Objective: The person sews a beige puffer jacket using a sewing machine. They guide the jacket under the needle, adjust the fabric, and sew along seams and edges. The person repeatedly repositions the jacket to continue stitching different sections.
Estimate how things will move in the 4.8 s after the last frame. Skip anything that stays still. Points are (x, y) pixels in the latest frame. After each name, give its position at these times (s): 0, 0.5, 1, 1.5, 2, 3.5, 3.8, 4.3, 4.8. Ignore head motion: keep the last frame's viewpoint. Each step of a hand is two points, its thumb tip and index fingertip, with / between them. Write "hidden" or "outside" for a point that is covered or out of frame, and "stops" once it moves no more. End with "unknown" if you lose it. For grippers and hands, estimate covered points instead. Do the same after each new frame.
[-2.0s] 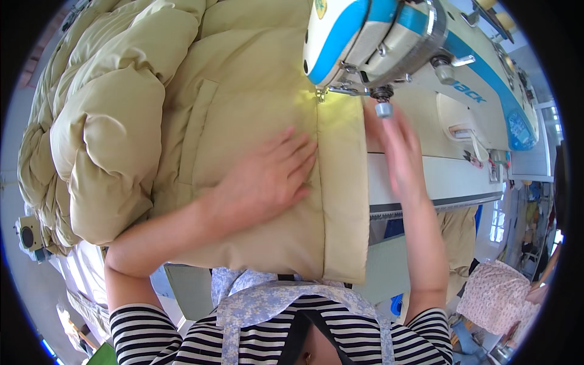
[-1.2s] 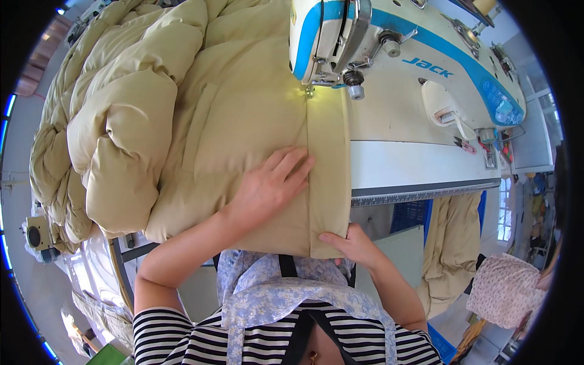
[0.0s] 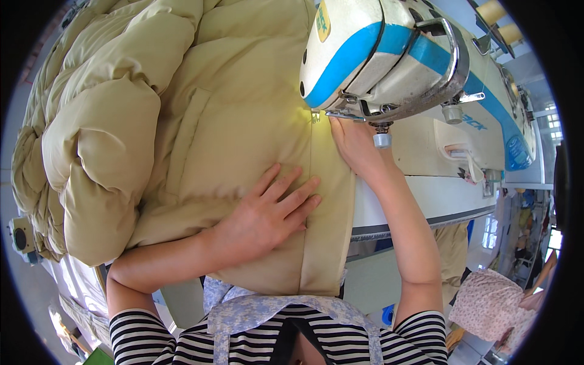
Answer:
beige puffer jacket: (201, 137) (197, 134) (200, 123) (197, 146) (197, 145) (192, 125) (190, 122) (189, 116) (192, 127)
left hand: (292, 229)/(314, 199) (294, 207)/(309, 179) (296, 184)/(313, 156) (264, 253)/(288, 234) (274, 251)/(285, 239) (299, 229)/(315, 184) (302, 219)/(318, 174) (305, 195)/(318, 152) (282, 216)/(293, 205)
right hand: (333, 117)/(336, 119) (332, 106)/(332, 102) (339, 100)/(334, 92) (307, 268)/(318, 236) (319, 248)/(314, 242) (331, 126)/(336, 131) (334, 115)/(336, 115) (330, 110)/(337, 108) (314, 230)/(323, 203)

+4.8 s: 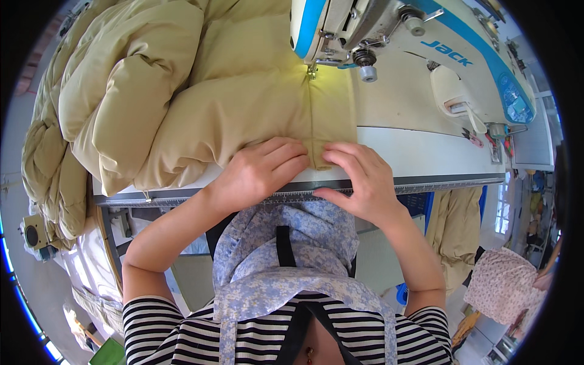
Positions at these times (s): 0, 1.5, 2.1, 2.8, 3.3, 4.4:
beige puffer jacket: (201, 91) (196, 83) (199, 77) (188, 69) (191, 63) (194, 66)
left hand: (290, 174)/(300, 160) (306, 168)/(316, 129) (304, 142)/(317, 113) (294, 148)/(308, 134) (293, 158)/(315, 141) (292, 146)/(318, 130)
right hand: (322, 188)/(329, 155) (335, 79)/(338, 81) (338, 82)/(339, 75) (331, 148)/(329, 141) (338, 86)/(334, 80) (337, 86)/(347, 93)

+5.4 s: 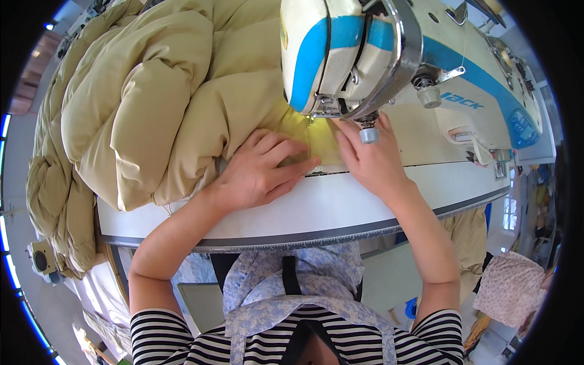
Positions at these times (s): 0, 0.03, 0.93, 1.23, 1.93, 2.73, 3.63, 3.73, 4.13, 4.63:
beige puffer jacket: (182, 96) (183, 94) (184, 98) (179, 92) (178, 80) (177, 80) (186, 69) (190, 60) (145, 86) (127, 173)
left hand: (291, 178)/(316, 163) (291, 178)/(316, 163) (292, 165)/(313, 149) (293, 163)/(315, 145) (294, 146)/(313, 133) (287, 133)/(301, 125) (298, 121)/(306, 103) (300, 116)/(307, 88) (183, 153)/(183, 150) (144, 283)/(148, 280)
right hand: (346, 143)/(338, 133) (345, 139)/(338, 129) (337, 120)/(344, 124) (343, 143)/(331, 123) (339, 132)/(328, 117) (340, 131)/(325, 120) (370, 119)/(357, 111) (377, 114)/(367, 106) (333, 174)/(326, 155) (189, 197)/(186, 172)

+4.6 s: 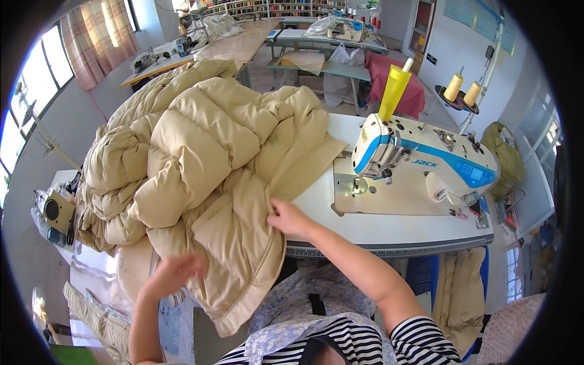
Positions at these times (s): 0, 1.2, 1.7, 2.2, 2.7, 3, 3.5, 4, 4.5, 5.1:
beige puffer jacket: (233, 182) (209, 214) (154, 327) (326, 330) (334, 328) (314, 305) (308, 274) (305, 262) (302, 271) (330, 261)
left hand: (203, 266)/(204, 268) (153, 243)/(156, 230) unknown
right hand: (267, 217)/(267, 203) (287, 220)/(280, 196) outside (443, 293)/(447, 272) (373, 232)/(331, 239) (358, 195)/(379, 204) (367, 174)/(364, 177) (383, 188)/(382, 193) (409, 212)/(408, 216) (391, 211)/(388, 206)

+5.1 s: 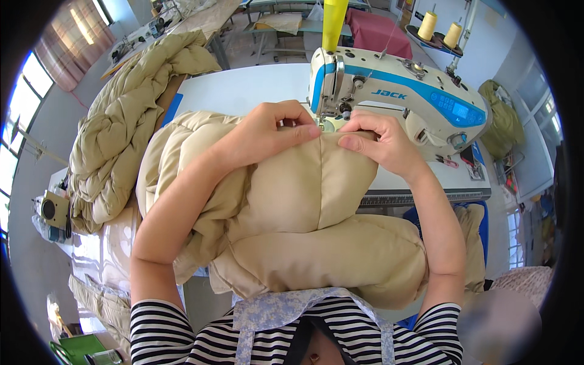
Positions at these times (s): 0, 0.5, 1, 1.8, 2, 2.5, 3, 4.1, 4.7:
beige puffer jacket: (278, 205) (275, 196) (276, 196) (278, 194) (274, 208) (275, 201) (274, 196) (272, 191) (273, 189)
left hand: (311, 136)/(306, 132) (311, 160)/(307, 144) (318, 161)/(313, 157) (315, 155)/(313, 150) (314, 171)/(312, 165) (316, 150)/(309, 151) (314, 144)/(301, 145) (312, 133)/(304, 130) (311, 132)/(302, 131)
right hand: (345, 144)/(343, 141) (332, 158)/(337, 145) (329, 155)/(337, 150) (335, 153)/(337, 151) (332, 183)/(332, 189) (332, 148)/(342, 148) (330, 143)/(343, 146) (342, 138)/(346, 140) (339, 138)/(345, 138)

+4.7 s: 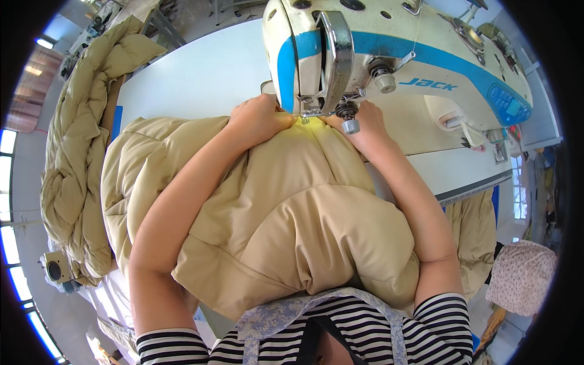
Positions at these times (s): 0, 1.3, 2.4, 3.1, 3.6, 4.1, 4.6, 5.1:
beige puffer jacket: (255, 205) (260, 280) (270, 268) (264, 218) (260, 209) stops
left hand: (292, 120)/(279, 116) (274, 295)/(256, 268) (311, 249)/(315, 240) (300, 144)/(292, 142) (296, 128)/(286, 129) (296, 121)/(287, 120) stops
right hand: (333, 116)/(340, 114) (354, 275)/(376, 257) (336, 242)/(344, 214) (320, 141)/(332, 138) (320, 124)/(336, 120) (322, 116)/(340, 110) (324, 113)/(340, 107) (320, 113)/(331, 105)

